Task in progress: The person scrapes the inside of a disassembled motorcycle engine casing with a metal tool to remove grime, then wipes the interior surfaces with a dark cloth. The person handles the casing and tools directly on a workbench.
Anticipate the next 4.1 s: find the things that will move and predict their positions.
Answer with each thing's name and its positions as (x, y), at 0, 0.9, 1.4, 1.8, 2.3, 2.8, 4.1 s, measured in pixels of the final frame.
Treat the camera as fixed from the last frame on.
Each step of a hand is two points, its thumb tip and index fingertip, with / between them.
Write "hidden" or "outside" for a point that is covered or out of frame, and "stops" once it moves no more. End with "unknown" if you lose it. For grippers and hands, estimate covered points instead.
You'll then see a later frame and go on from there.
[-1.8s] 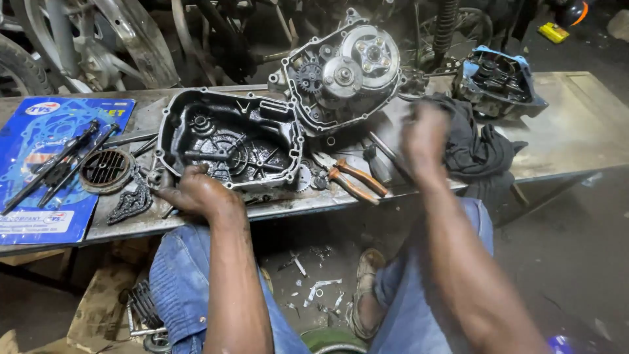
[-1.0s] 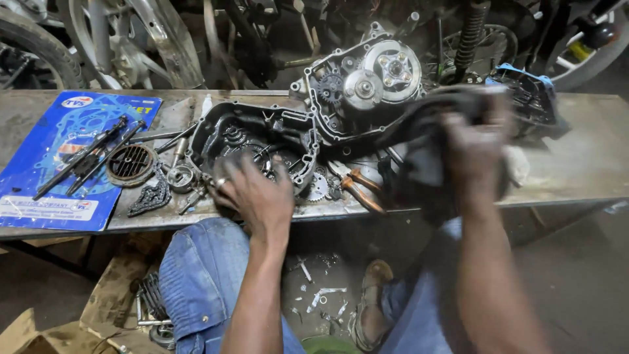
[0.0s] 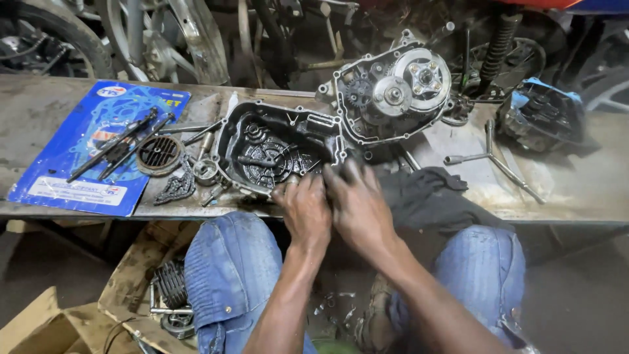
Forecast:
dark cloth: (423, 202) (441, 220) (427, 216) (427, 207) (430, 204) (423, 208) (425, 204)
right hand: (335, 198)/(326, 175) (335, 201)/(331, 194) (328, 209)/(327, 194) (334, 168)/(330, 156) (339, 166)/(337, 158) (335, 186)/(337, 172) (341, 173)/(334, 162)

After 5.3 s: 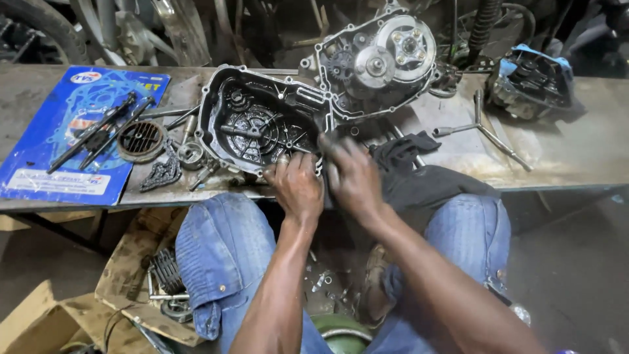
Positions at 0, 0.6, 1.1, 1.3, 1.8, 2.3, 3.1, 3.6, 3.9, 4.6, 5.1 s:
black oily engine casing cover: (263, 122) (267, 120) (265, 122) (266, 123) (263, 123) (259, 120) (260, 118) (258, 125) (258, 134) (267, 138) (265, 137)
dark cloth: (411, 177) (412, 176) (415, 183) (408, 180) (414, 191) (411, 187) (412, 172) (410, 171) (412, 172) (403, 186) (404, 178)
left hand: (312, 165)/(315, 163) (320, 172)/(314, 165) (328, 169)/(315, 163) (311, 163)/(314, 163) (319, 163)/(311, 153) (297, 146)/(300, 144) (283, 145)/(278, 142) (198, 116)/(168, 107) (212, 138)/(193, 133) (215, 150)/(202, 123) (218, 145)/(202, 114)
right hand: (330, 163)/(319, 142) (332, 177)/(325, 165) (345, 154)/(342, 147) (327, 151)/(323, 144) (338, 177)/(334, 170) (342, 176)/(340, 170) (316, 131)/(314, 121) (321, 122)/(316, 112) (321, 121)/(318, 110) (303, 198)/(299, 189) (337, 143)/(343, 136)

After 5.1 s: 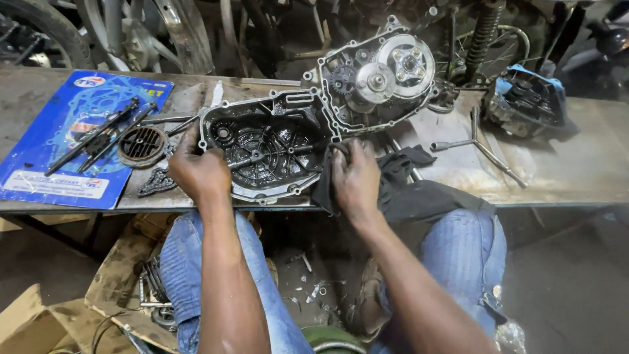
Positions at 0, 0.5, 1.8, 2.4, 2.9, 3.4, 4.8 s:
dark cloth: (403, 191) (397, 202) (388, 197) (393, 199) (393, 201) (398, 201) (392, 204)
left hand: (221, 152)/(206, 122) (216, 151)/(199, 124) (217, 158)/(197, 121) (214, 164)/(198, 130) (217, 165)/(199, 130) (214, 167)/(198, 132) (217, 159)/(207, 125)
right hand: (338, 154)/(343, 147) (331, 189)/(335, 189) (325, 178)/(328, 177) (327, 176)/(329, 175) (320, 191)/(324, 184) (343, 158)/(342, 152) (323, 186)/(321, 168)

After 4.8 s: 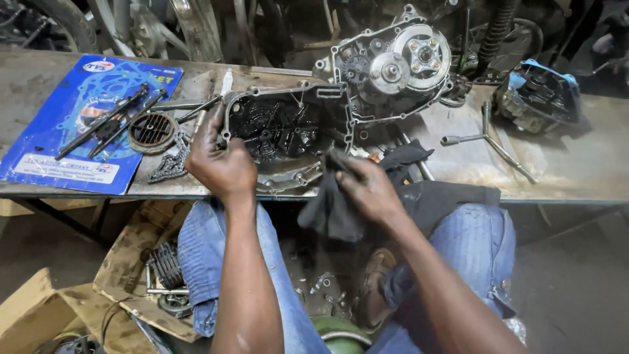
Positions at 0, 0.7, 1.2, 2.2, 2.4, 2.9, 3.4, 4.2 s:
black oily engine casing cover: (285, 136) (287, 135) (280, 134) (279, 131) (281, 134) (284, 139) (251, 123) (261, 122)
dark cloth: (403, 194) (397, 191) (391, 181) (398, 196) (404, 194) (405, 198) (408, 177) (405, 189)
left hand: (228, 147)/(220, 112) (231, 144)/(229, 108) (227, 142)/(223, 108) (218, 134)/(213, 104) (217, 140)/(217, 116) (236, 157)/(228, 131) (211, 155)/(184, 139) (226, 157)/(199, 142)
right hand: (334, 176)/(331, 158) (316, 184)/(312, 168) (329, 142)/(331, 131) (324, 213)/(315, 199) (350, 161)/(347, 144) (327, 185)/(318, 171) (327, 129)/(325, 112) (322, 135)/(322, 127)

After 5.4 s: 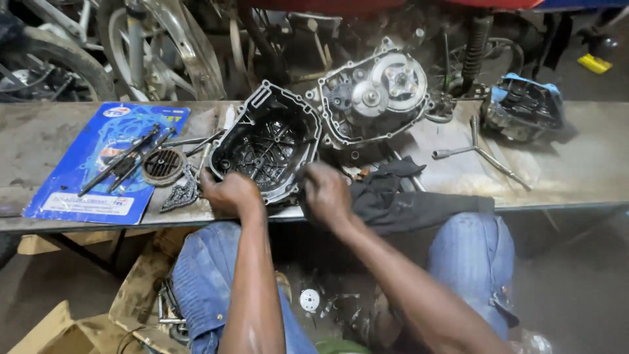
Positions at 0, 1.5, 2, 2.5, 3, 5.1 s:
dark cloth: (395, 202) (393, 203) (393, 200) (383, 203) (389, 203) (545, 109)
left hand: (226, 185)/(206, 170) (227, 186)/(202, 169) (227, 184)/(207, 167) (230, 180)/(210, 166) (230, 178)/(206, 167) (295, 192)/(293, 192)
right hand: (306, 183)/(300, 175) (300, 204)/(297, 203) (296, 211)/(293, 200) (304, 182)/(303, 176) (342, 181)/(343, 173) (585, 55)/(595, 47)

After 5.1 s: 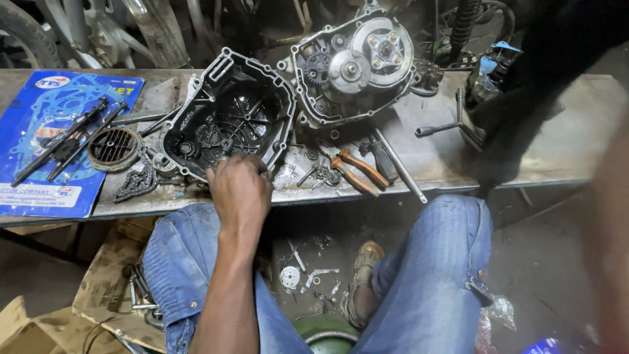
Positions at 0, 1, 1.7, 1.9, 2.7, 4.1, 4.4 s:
black oily engine casing cover: (231, 118) (234, 124) (232, 126) (242, 129) (243, 125) stops
dark cloth: (536, 84) (416, 155) (413, 155) stops
left hand: (265, 177)/(262, 177) (162, 108)/(140, 105) (179, 158)/(170, 139) (199, 170)/(188, 155) (217, 174)/(202, 165) (212, 173)/(197, 165) (209, 172)/(196, 165)
right hand: (585, 22)/(597, 12) (303, 158)/(303, 152) (309, 141)/(308, 131) (296, 142)/(299, 133) (285, 179)/(278, 177) (293, 181)/(292, 179) (295, 188)/(292, 183)

